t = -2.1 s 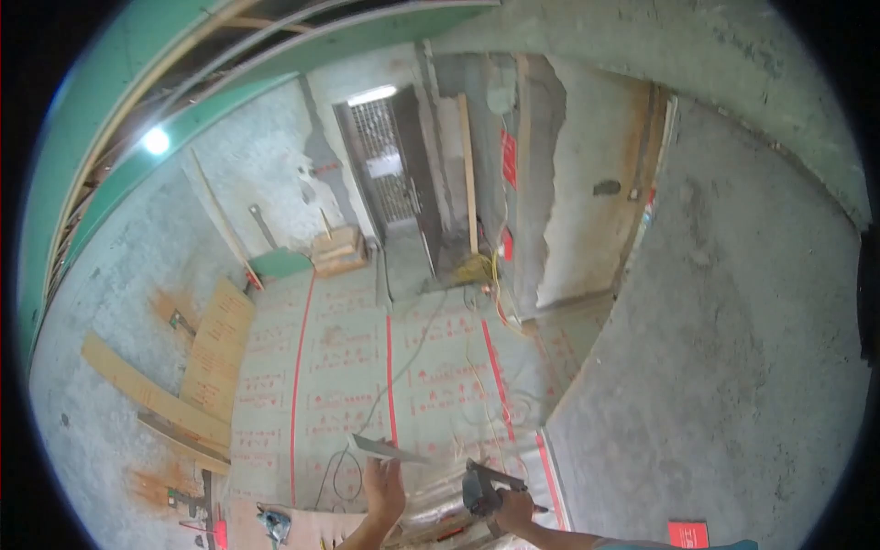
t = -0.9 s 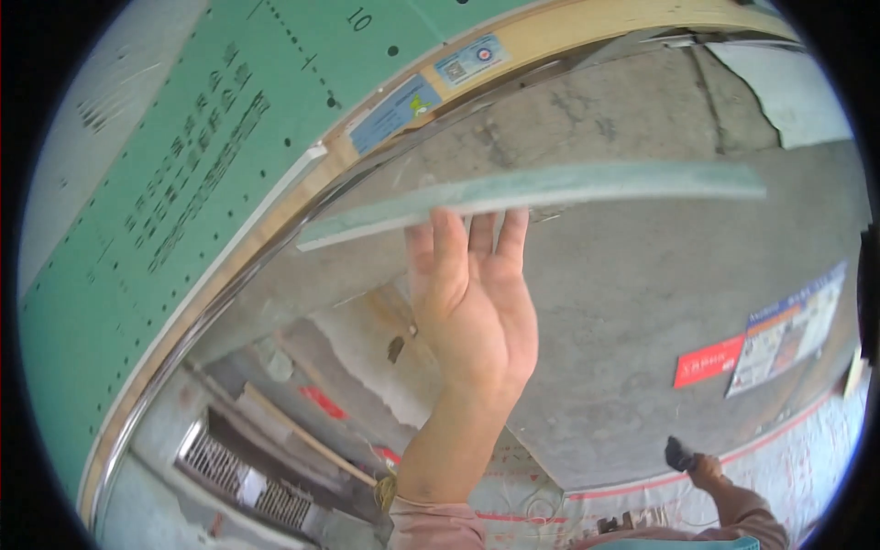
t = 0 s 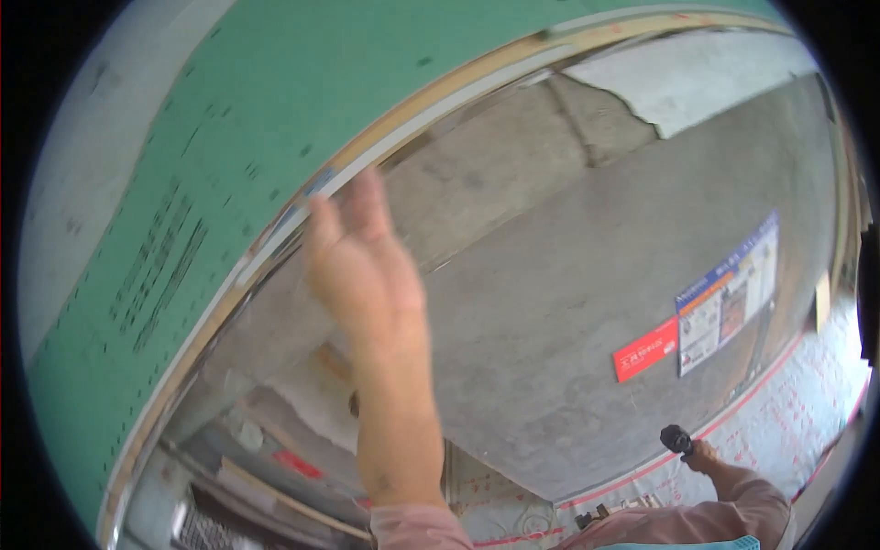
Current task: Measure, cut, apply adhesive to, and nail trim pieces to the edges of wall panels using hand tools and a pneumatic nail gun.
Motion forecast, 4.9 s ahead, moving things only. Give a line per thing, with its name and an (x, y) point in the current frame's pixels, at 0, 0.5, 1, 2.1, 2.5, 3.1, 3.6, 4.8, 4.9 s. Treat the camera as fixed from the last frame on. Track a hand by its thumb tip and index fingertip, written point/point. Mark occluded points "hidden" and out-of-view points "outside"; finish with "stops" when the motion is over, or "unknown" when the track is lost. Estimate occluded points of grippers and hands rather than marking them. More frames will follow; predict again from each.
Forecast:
short green drywall strip: (392, 143) (372, 145) (355, 144) (364, 136) (368, 124) (355, 138) (368, 127) stops
gray pneumatic nail gun: (677, 439) (677, 441) (676, 442) (673, 431) (664, 411) (667, 277) (636, 168) (606, 153) (608, 150)
left hand: (303, 198)/(321, 173) (306, 198)/(324, 177) (304, 181)/(320, 173) (310, 168)/(321, 162) (291, 176)/(309, 175) (315, 174)/(312, 171) (309, 164)/(319, 171) (398, 120)/(417, 86) (396, 118)/(414, 84)
right hand: (681, 461)/(688, 450) (682, 463)/(688, 453) (679, 464)/(685, 455) (677, 452)/(685, 437) (671, 432)/(674, 423) (646, 311)/(654, 315) (608, 202)/(618, 210) (598, 163)/(607, 170) (602, 160)/(611, 166)

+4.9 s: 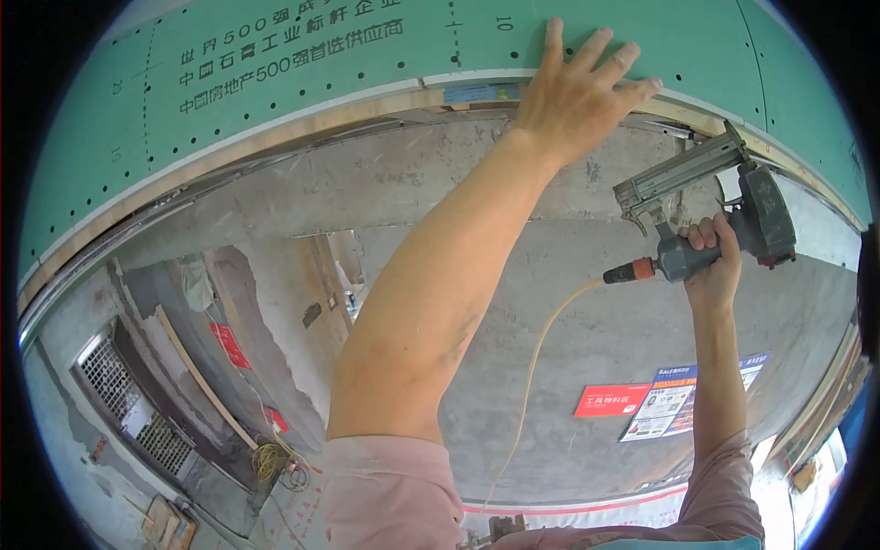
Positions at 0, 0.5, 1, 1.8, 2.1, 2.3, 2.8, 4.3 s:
short green drywall strip: (594, 80) (588, 72) (613, 80) (620, 78) (595, 77) (624, 70) (627, 82) (697, 200)
gray pneumatic nail gun: (725, 213) (730, 214) (695, 293) (594, 461) (591, 508) (595, 508) (592, 525) (581, 514)
left hand: (627, 92)/(652, 84) (628, 84)/(647, 80) (581, 75)/(630, 81) (623, 89)/(656, 64) (618, 88)/(639, 79) (636, 83)/(660, 76) (597, 82)/(629, 69) (637, 163)/(667, 151)
right hand: (718, 216)/(719, 224) (721, 217)/(721, 237) (663, 307)/(664, 312) (600, 475)/(607, 469) (603, 520)/(608, 514) (587, 530)/(593, 524) (561, 546)/(565, 544) (586, 533)/(591, 527)

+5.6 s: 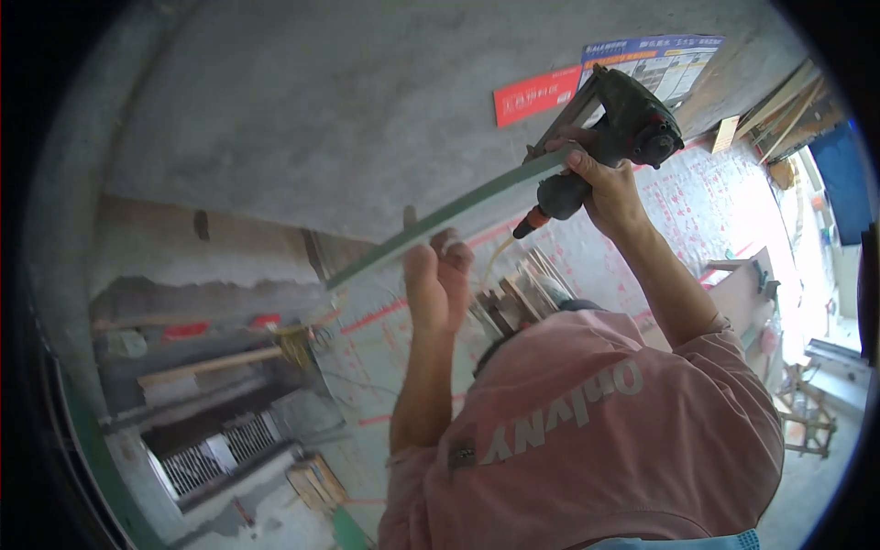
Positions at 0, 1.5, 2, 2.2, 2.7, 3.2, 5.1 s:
short green drywall strip: (447, 216) (557, 425) (555, 431) (555, 428) (563, 425) (556, 435) hidden
gray pneumatic nail gun: (615, 133) (476, 332) (476, 247) (531, 220) (537, 313) (532, 284) hidden
orange tape measure: hidden hidden (510, 349) hidden hidden hidden (603, 279)
left hand: (424, 244)/(412, 209) (555, 419)/(545, 423) (548, 422)/(538, 423) (543, 421)/(531, 420) (547, 416)/(534, 415) (546, 425)/(534, 425) (647, 387)/(644, 396)
right hand: (576, 153)/(559, 137) (490, 320)/(474, 322) (502, 260)/(477, 247) (546, 214)/(525, 212) (543, 307)/(540, 305) (550, 303)/(546, 299) (584, 269)/(586, 284)

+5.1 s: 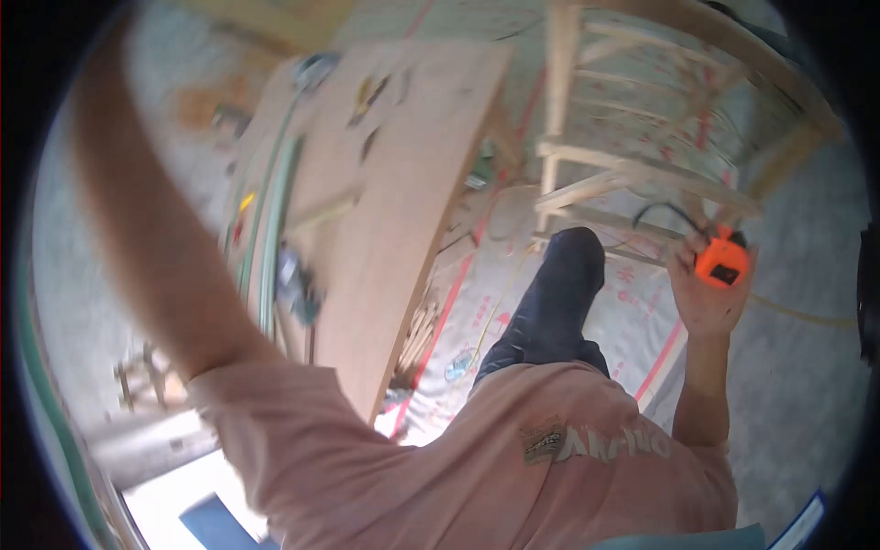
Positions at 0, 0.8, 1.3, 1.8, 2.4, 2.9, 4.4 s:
short green drywall strip: hidden (346, 426) (369, 444) (384, 432) (406, 413) (381, 415) (417, 461)
orange tape measure: (722, 261) (452, 493) (419, 539) (448, 503) (474, 500) (553, 500) outside
left hand: outside (372, 437)/(364, 427) (366, 456)/(372, 451) (369, 445)/(379, 432) (382, 417)/(395, 410) (368, 414)/(376, 414) (422, 470)/(421, 451)
right hand: (748, 253)/(710, 222) (483, 425)/(475, 388) (450, 482)/(435, 458) (489, 441)/(457, 428) (512, 450)/(509, 440) (573, 469)/(589, 461) (470, 524)/(481, 520)

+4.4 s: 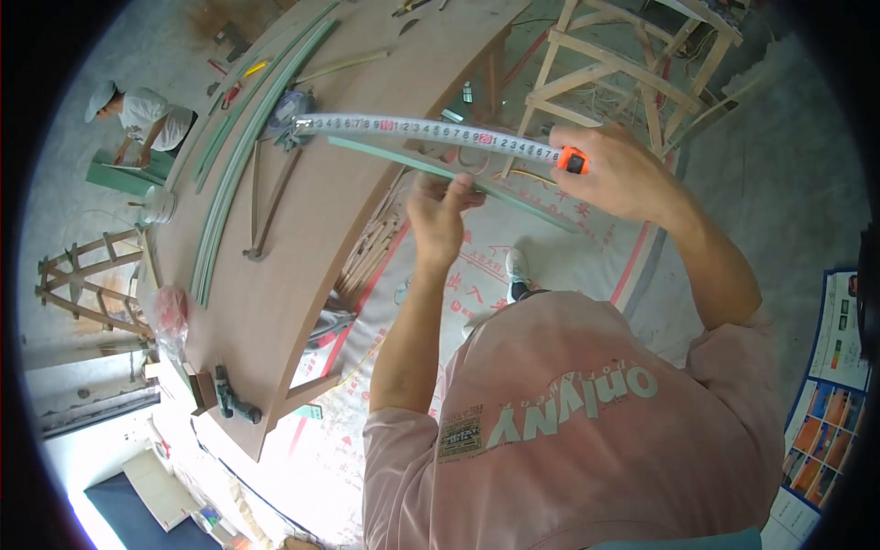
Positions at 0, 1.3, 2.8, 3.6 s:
short green drywall strip: (454, 176) (394, 164) (370, 304) hidden
orange tape measure: (573, 161) (618, 175) (661, 261) (511, 169)
left hand: (465, 174)/(458, 170) (369, 154)/(381, 155) (389, 274)/(393, 276) (478, 151)/(495, 155)
right hand: (563, 172)/(575, 162) (623, 186)/(620, 174) (663, 267)/(667, 269) (512, 175)/(509, 151)

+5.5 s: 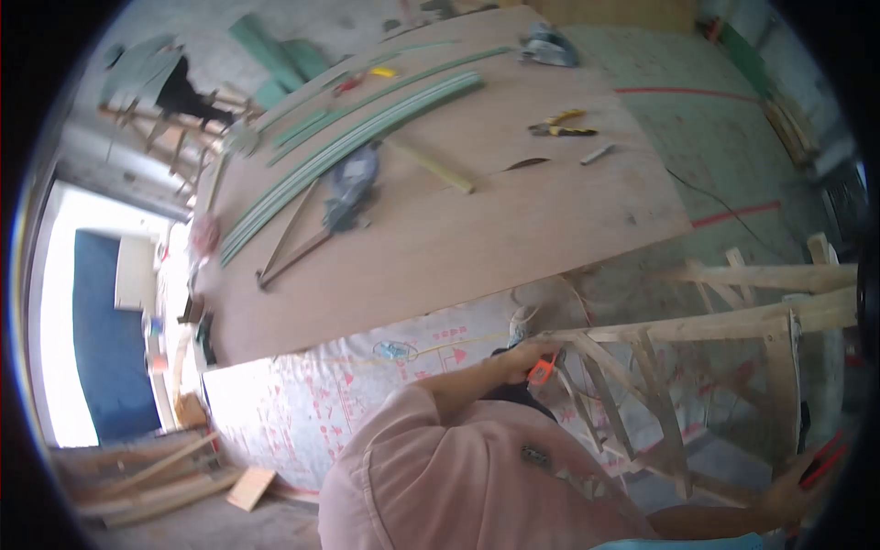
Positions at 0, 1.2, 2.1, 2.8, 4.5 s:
orange tape measure: (542, 370) (285, 482) (213, 432) (163, 316) (201, 181)
red utility knife: (821, 466) (253, 435) (179, 369) (169, 307) (205, 182)
green drywall strip: hidden (193, 269) (193, 269) (193, 269) (207, 217)
left hand: (562, 344)/(566, 350) (275, 471)/(279, 471) (212, 420)/(217, 423) (162, 304)/(170, 305) (205, 178)/(209, 184)
right hand: (806, 447)/(817, 445) (257, 437)/(260, 429) (181, 374)/(184, 369) (167, 314)/(175, 312) (212, 224)/(214, 224)

